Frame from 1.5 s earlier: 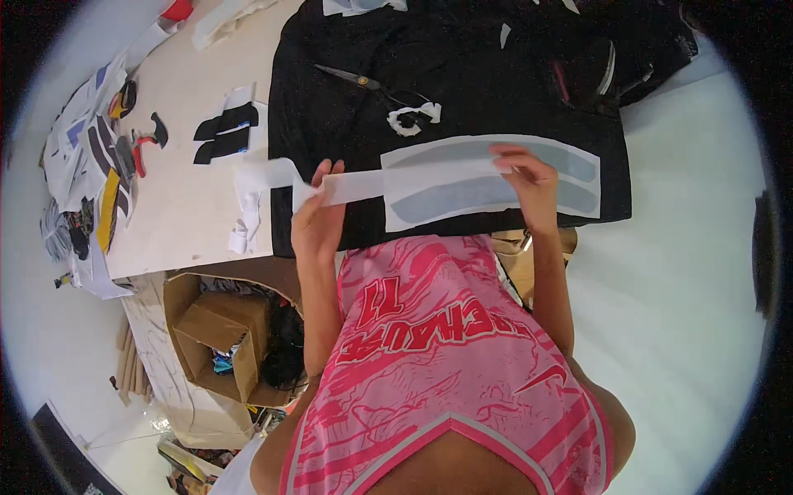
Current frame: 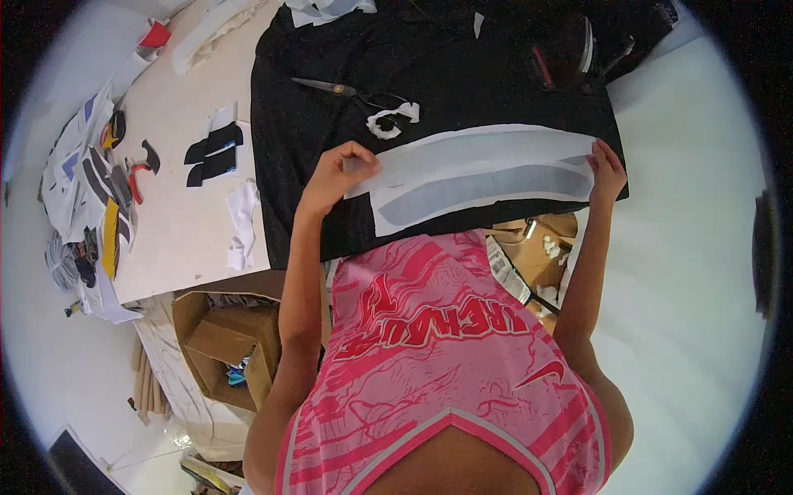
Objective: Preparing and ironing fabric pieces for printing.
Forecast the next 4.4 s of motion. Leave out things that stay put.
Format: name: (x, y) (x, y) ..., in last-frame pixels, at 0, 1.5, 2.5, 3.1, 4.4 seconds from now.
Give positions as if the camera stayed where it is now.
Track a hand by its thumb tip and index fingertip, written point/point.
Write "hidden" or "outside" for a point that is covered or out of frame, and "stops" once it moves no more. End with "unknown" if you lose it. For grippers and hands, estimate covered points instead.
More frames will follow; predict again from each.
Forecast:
translucent white interfacing strip: (473, 152) (485, 150) (499, 141) (474, 144) (474, 144)
scissors with cloth-wrapped handle: (357, 97) (357, 97) (357, 97) (347, 91) (546, 216)
left hand: (376, 170)/(375, 165) (362, 175)/(358, 167) (428, 198)/(422, 182) (406, 187)/(401, 171) (418, 183)/(415, 168)
right hand: (598, 145)/(599, 140) (604, 136)/(609, 132) (596, 121)/(597, 115) (377, 112)/(376, 102) (548, 244)/(551, 251)

